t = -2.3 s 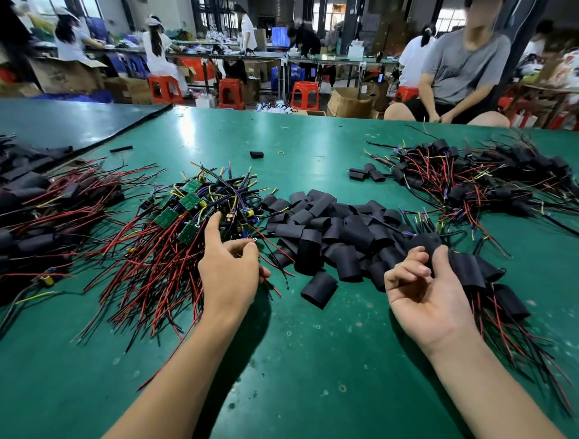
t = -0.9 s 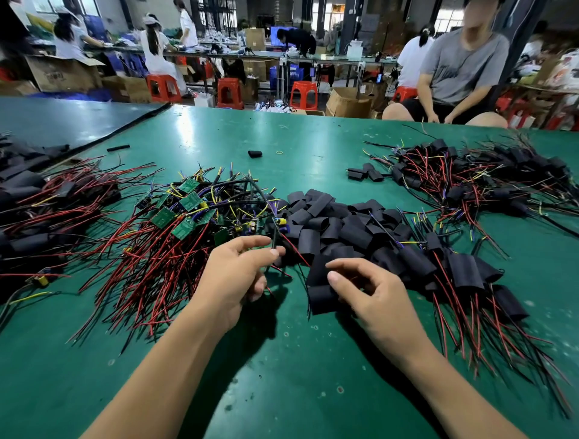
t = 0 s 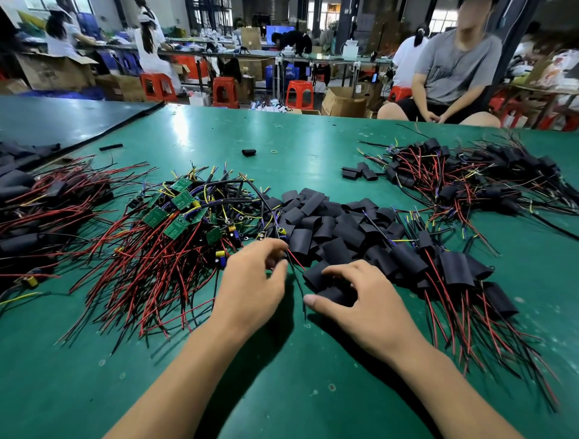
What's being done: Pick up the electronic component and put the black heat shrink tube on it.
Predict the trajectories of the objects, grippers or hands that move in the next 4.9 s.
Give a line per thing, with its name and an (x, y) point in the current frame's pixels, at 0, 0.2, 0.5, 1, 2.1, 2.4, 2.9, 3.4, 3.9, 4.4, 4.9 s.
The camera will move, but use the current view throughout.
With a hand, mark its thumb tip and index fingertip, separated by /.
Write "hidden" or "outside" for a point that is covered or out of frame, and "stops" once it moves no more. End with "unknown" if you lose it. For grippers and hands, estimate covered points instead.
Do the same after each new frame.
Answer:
small circuit board with wires: (274, 233) (272, 234) (270, 232) (285, 256) (288, 261) (261, 240) (271, 224) (255, 228) (262, 233) (257, 233) (256, 229)
black heat shrink tube: (331, 296) (331, 295) (336, 293) (332, 292) (329, 314) (332, 287) (379, 271) (390, 258) (364, 261) (378, 252) (368, 262)
left hand: (287, 260)/(289, 244) (311, 269)/(303, 250) (294, 255)/(295, 256) (312, 253)/(303, 255) (298, 246)/(300, 237) (258, 221)/(272, 210) (283, 238)/(271, 193) (274, 237)/(259, 206) (277, 243)/(272, 229) (275, 248)/(264, 227) (276, 245)/(265, 222)
right hand: (309, 302)/(319, 274) (313, 304)/(321, 273) (316, 299)/(322, 274) (308, 293)/(312, 242) (323, 300)/(296, 287) (329, 268)/(316, 260) (386, 228)/(349, 261) (415, 222)/(359, 242) (357, 244)/(350, 250) (370, 240)/(371, 251) (362, 244)/(361, 259)

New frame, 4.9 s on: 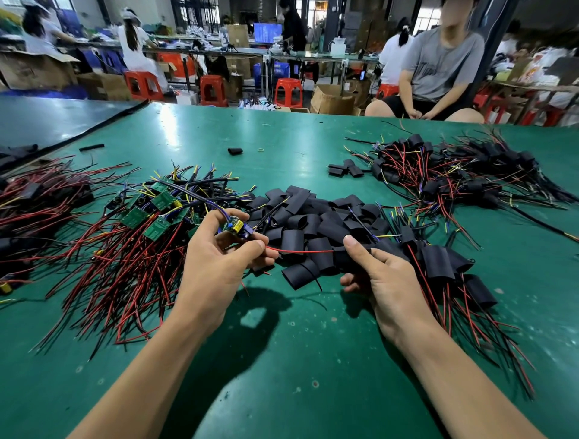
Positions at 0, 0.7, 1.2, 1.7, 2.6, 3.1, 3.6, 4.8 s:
small circuit board with wires: (239, 228) (224, 220) (223, 219) (219, 217) (282, 244) (288, 239) (302, 246) (300, 242)
black heat shrink tube: (351, 258) (338, 264) (335, 267) (334, 271) (353, 263) (364, 234) (339, 245) (334, 247)
left hand: (260, 243)/(248, 220) (248, 232)/(233, 214) (247, 230)/(231, 211) (244, 227)/(227, 210) (279, 235)/(296, 230) (285, 241)/(285, 245) (289, 244)/(287, 241) (290, 247)/(296, 237)
right hand: (344, 240)/(344, 255) (332, 247)/(333, 261) (329, 249)/(318, 268) (327, 251)/(318, 272) (341, 241)/(339, 259) (373, 227)/(347, 226) (337, 249)/(320, 237) (328, 255)/(313, 245)

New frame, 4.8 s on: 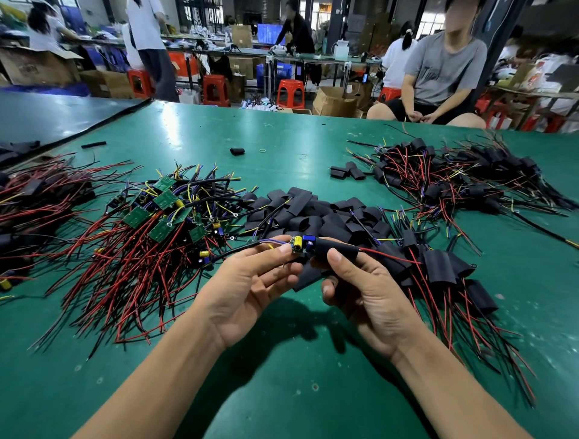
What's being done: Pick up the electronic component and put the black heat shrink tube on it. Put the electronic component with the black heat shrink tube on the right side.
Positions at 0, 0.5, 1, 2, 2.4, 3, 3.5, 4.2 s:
small circuit board with wires: (302, 244) (304, 253) (305, 252) (312, 269) (420, 231) (459, 270) stops
black heat shrink tube: (336, 251) (335, 253) (335, 253) (320, 270) (421, 234) (459, 270) stops
small circuit board with wires: hidden hidden hidden hidden hidden (249, 250) (251, 254) (298, 272)
black heat shrink tube: (307, 276) (307, 276) (307, 276) (307, 276) (307, 276) (307, 276) (307, 276) (333, 294)
left hand: (291, 249)/(298, 240) (297, 263)/(301, 256) (297, 260)/(301, 253) (304, 267)/(298, 263) (269, 247)/(268, 256) (250, 263)/(246, 258) (252, 222)/(251, 223) (292, 262)/(285, 238)
right hand: (329, 259)/(315, 248) (330, 262)/(315, 248) (326, 258)/(310, 251) (316, 266)/(298, 269) (431, 222)/(406, 225) (383, 231)/(367, 252) (324, 260)/(324, 272) (309, 278)/(303, 277)

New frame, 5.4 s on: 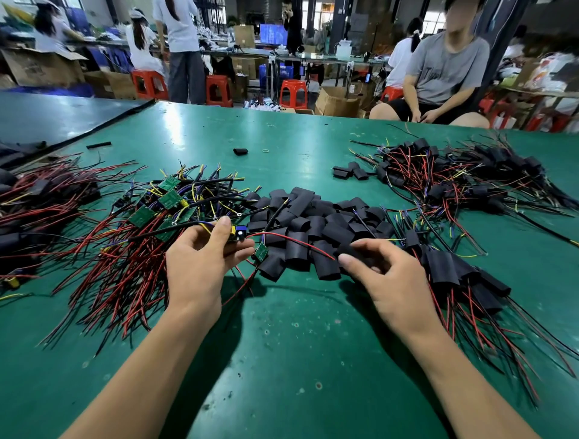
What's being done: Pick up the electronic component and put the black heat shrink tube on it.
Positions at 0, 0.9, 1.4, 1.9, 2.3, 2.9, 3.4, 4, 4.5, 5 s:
small circuit board with wires: (235, 233) (240, 230) (251, 232) (278, 228) (296, 241) (320, 260) (309, 245) (305, 248) (318, 259) (313, 261)
black heat shrink tube: (355, 256) (356, 250) (355, 255) (347, 237) (358, 241) (354, 265) (341, 250) (332, 253) (327, 260) (316, 262)
left hand: (225, 218)/(225, 230) (237, 222)/(231, 227) (248, 228)/(242, 224) (266, 230)/(266, 230) (286, 246)/(287, 242) (309, 266)/(312, 259) (297, 252)/(302, 246) (295, 251)/(300, 248) (302, 259)/(307, 255) (300, 258)/(303, 256)
right hand: (340, 260)/(350, 249) (345, 253)/(343, 243) (340, 259)/(339, 249) (383, 229)/(361, 218) (374, 229)/(338, 229) (338, 243)/(338, 259) (335, 257)/(321, 244) (326, 265)/(315, 246) (319, 271)/(310, 250) (324, 255)/(304, 258)

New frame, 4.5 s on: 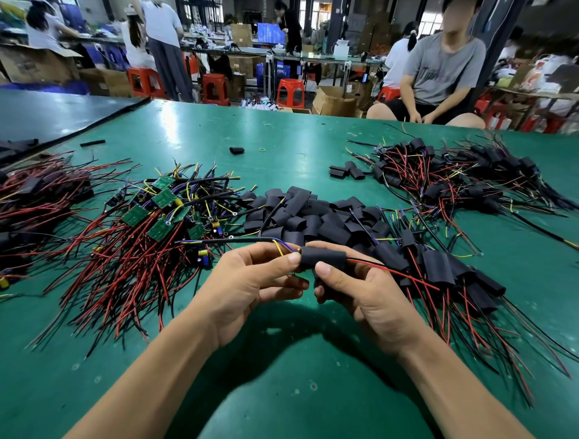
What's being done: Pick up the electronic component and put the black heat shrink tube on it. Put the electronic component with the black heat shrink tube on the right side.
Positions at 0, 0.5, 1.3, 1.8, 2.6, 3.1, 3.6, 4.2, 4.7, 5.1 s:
small circuit board with wires: (314, 258) (309, 260) (405, 266) (460, 270) stops
black heat shrink tube: (323, 259) (312, 261) (407, 267) (460, 270) stops
small circuit board with wires: (256, 252) (256, 252) (256, 252) (265, 257) (236, 221) (269, 256) (267, 270) (261, 268) (236, 215) (237, 227)
black heat shrink tube: (321, 259) (321, 259) (321, 259) (320, 259) (331, 277) (347, 257) (346, 266) (340, 264) (339, 260) (347, 252)
left hand: (298, 258)/(303, 254) (296, 257)/(299, 255) (263, 264)/(247, 248) (262, 250)/(258, 241) (233, 223)/(231, 213) (279, 259)/(268, 251) (276, 264)/(266, 266) (268, 269)/(262, 251) (231, 219)/(236, 207) (232, 227)/(236, 218)
right hand: (315, 270)/(306, 249) (319, 254)/(300, 257) (440, 235)/(408, 241) (320, 276)/(327, 248) (317, 278)/(327, 257) (333, 257)/(339, 238) (336, 259)/(333, 254) (329, 261)/(324, 254) (331, 266)/(339, 249) (344, 259)/(346, 240)

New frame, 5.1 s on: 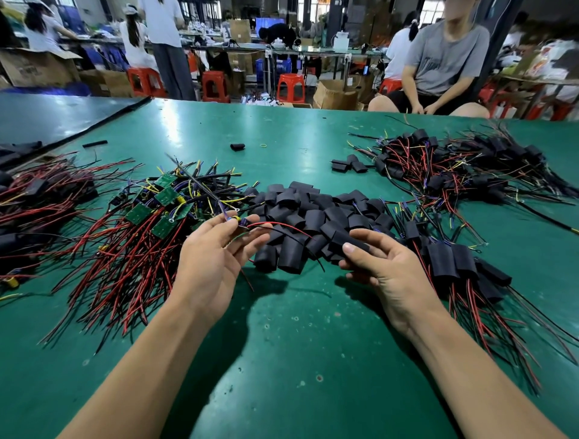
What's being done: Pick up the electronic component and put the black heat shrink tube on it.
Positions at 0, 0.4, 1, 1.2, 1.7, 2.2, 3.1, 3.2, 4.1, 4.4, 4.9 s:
small circuit board with wires: (239, 223) (238, 222) (244, 223) (248, 226) (253, 229) (251, 230) (290, 235) (298, 237) (310, 251) (311, 249) (299, 240)
black heat shrink tube: (349, 244) (356, 241) (353, 238) (359, 234) (363, 228) (357, 233) (358, 229) (346, 234) (329, 247) (329, 247) (303, 240)
left hand: (233, 222)/(238, 213) (234, 226)/(233, 221) (243, 227)/(241, 220) (247, 228)/(246, 220) (251, 231)/(252, 225) (249, 231)/(252, 224) (287, 247)/(287, 232) (293, 250)/(292, 237) (311, 260)/(309, 252) (305, 253)/(307, 243) (280, 243)/(287, 234)
right hand: (346, 251)/(349, 233) (350, 245)/(356, 230) (350, 244)/(353, 227) (355, 241)/(361, 226) (358, 237)/(361, 225) (363, 233)/(348, 223) (365, 231)/(359, 219) (354, 233)/(352, 221) (327, 249)/(339, 225) (333, 250)/(335, 228) (341, 229)/(301, 256)

